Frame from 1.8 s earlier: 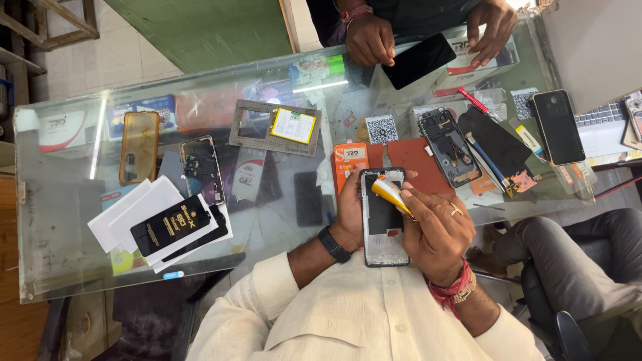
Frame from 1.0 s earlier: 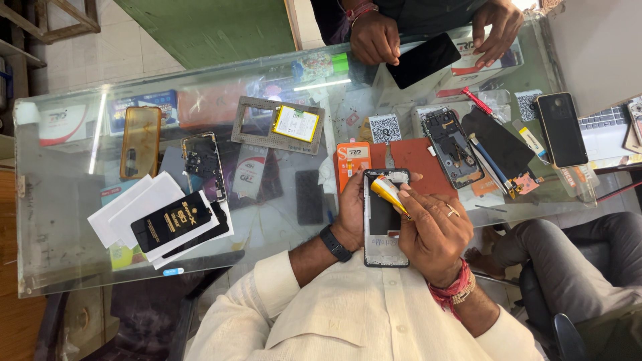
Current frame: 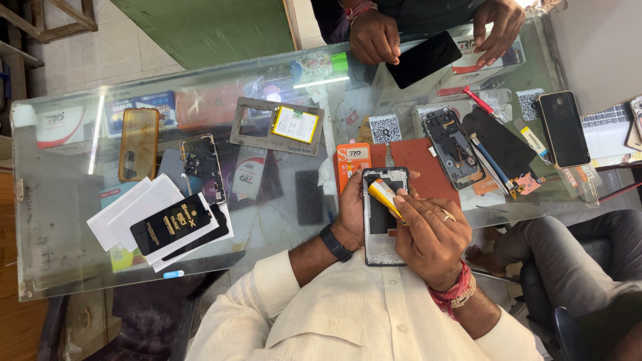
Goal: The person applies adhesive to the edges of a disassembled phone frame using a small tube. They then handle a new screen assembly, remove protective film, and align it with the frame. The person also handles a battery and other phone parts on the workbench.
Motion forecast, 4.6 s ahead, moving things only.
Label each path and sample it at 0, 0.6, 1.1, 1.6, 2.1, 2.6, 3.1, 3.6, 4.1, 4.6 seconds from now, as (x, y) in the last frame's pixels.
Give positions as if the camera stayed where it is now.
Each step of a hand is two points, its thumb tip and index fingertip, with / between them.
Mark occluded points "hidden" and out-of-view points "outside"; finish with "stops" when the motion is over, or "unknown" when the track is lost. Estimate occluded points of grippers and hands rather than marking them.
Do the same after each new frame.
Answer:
disassembled phone frame: (386, 217) (385, 216) (385, 214) (385, 212) (383, 209) (383, 206) stops
left hand: (360, 165)/(412, 174) (358, 163)/(411, 175) (358, 163)/(410, 172) (356, 162)/(407, 168) (351, 158)/(406, 165) (349, 155)/(404, 161) stops

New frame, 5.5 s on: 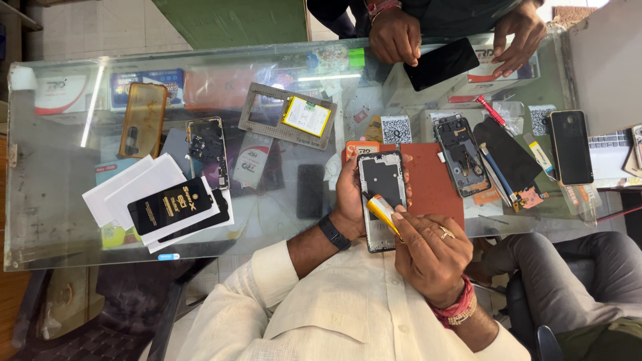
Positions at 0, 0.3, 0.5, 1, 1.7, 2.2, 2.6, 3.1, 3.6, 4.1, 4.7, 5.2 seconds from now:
disassembled phone frame: (383, 202) (382, 201) (382, 199) (380, 196) (377, 189) (376, 185) (374, 182) (373, 179) (372, 176) (372, 169) (373, 165) (376, 162)
yellow adhesive tube: (383, 213) (382, 214) (382, 216) (382, 218) (381, 222) (381, 224) (380, 225) (378, 226) stops
left hand: (354, 149)/(405, 157) (353, 149)/(404, 155) (351, 149)/(402, 155) (349, 146)/(401, 150) (345, 141)/(395, 146) (342, 139)/(394, 142) (339, 134)/(394, 138) (338, 130)/(392, 134) (336, 128)/(391, 132) (335, 122)/(391, 126) (338, 117)/(392, 121) (347, 109)/(401, 119)
right hand: (403, 223)/(397, 212) (404, 225)/(397, 214) (405, 227)/(397, 215) (403, 227)/(397, 218) (404, 229)/(397, 221) stops

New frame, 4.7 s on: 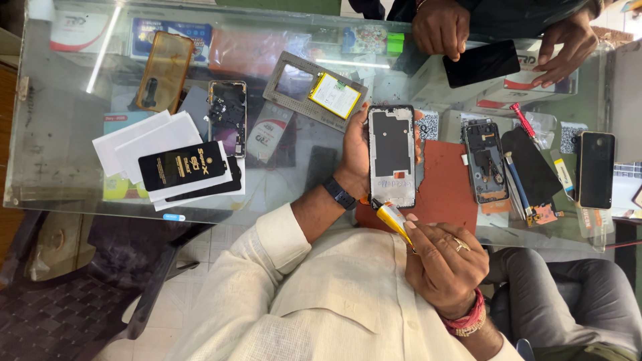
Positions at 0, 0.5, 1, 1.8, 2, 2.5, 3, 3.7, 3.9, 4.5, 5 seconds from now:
disassembled phone frame: (392, 157) (397, 154) (404, 157) (409, 167) (409, 168) (408, 167) (410, 166) (407, 162) (407, 161) (405, 159) (403, 158)
yellow adhesive tube: (394, 222) (395, 223) (396, 223) (397, 222) (398, 223) (400, 223) (401, 226) (405, 226) (406, 226) stops
left hand: (365, 102)/(420, 115) (376, 95)/(431, 114) (389, 96)/(441, 125) (420, 111)/(449, 152) (422, 111)/(450, 153) (424, 108)/(451, 151) (424, 105)/(450, 148) (422, 101)/(449, 145) (420, 100)/(450, 144) (422, 98)/(451, 142) (421, 97)/(446, 136)
right hand: (417, 230)/(412, 220) (418, 231)/(412, 220) (416, 232)/(415, 225) (413, 227)/(414, 215) (411, 227)/(415, 217) (414, 228)/(419, 218) (418, 232)/(422, 221) (422, 233)/(424, 220) (422, 233)/(425, 220) (428, 233)/(429, 222) (429, 231)/(429, 224)

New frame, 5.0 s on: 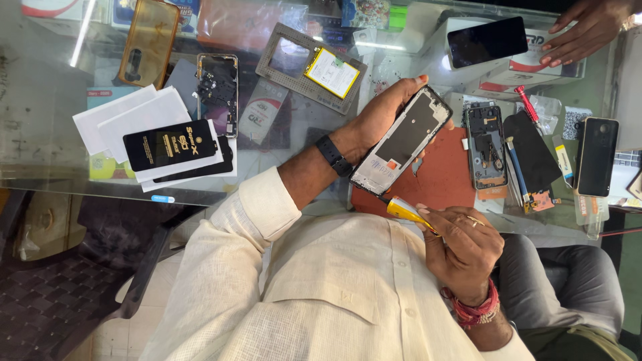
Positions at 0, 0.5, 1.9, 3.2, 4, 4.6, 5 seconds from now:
disassembled phone frame: (401, 141) (399, 140) (400, 155) stops
yellow adhesive tube: (406, 212) (407, 211) (439, 135) stops
left hand: (422, 77)/(447, 120) (421, 75)/(443, 121) (366, 103)/(421, 103) stops
right hand: (425, 217)/(426, 209) (428, 216)/(426, 210) (444, 146)/(460, 136) (443, 143)/(458, 136) (450, 144)/(460, 137) (446, 143)/(459, 137) (452, 142)/(461, 137)

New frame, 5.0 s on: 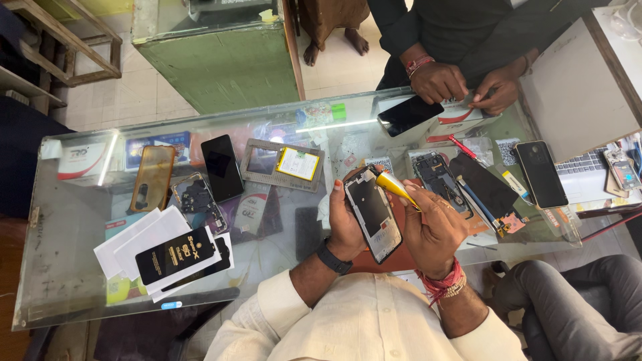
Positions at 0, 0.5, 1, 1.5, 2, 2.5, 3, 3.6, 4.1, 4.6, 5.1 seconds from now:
disassembled phone frame: (373, 215) (373, 215) (373, 215) (372, 214) (370, 214) (369, 211) (368, 210) (368, 209) (366, 206) stops
yellow adhesive tube: (394, 187) (395, 187) (394, 187) (392, 188) (387, 190) (384, 190) (383, 192) (383, 196) (381, 197) stops
left hand: (334, 180)/(376, 169) (334, 180)/(377, 170) (334, 181)/(377, 170) (332, 183)/(375, 174) (333, 186)/(369, 173) (333, 185)/(368, 171) (331, 185)/(364, 166) (330, 185)/(361, 166) (327, 186)/(357, 164) (324, 184)/(354, 162) (322, 185)/(352, 162)
right hand: (406, 193)/(411, 187) (405, 194)/(411, 187) (405, 194)/(411, 187) (403, 194)/(407, 189) (398, 198)/(402, 194) (398, 200)/(399, 193) (398, 202)/(397, 194) (399, 207)/(398, 198) (397, 207)/(397, 200) (398, 211)/(398, 202) (401, 212)/(399, 204)

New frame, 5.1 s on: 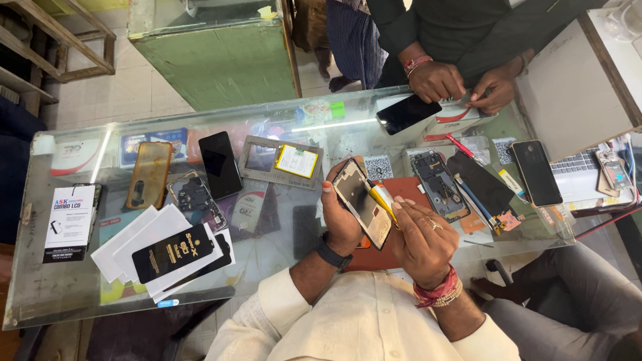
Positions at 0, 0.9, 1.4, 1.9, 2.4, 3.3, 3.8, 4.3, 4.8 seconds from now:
left hand: (321, 183)/(350, 161) (319, 182)/(352, 160) (319, 181)/(351, 158) (319, 181)/(351, 158) (318, 182)/(350, 159) (314, 182)/(349, 158) (313, 181)/(348, 158) stops

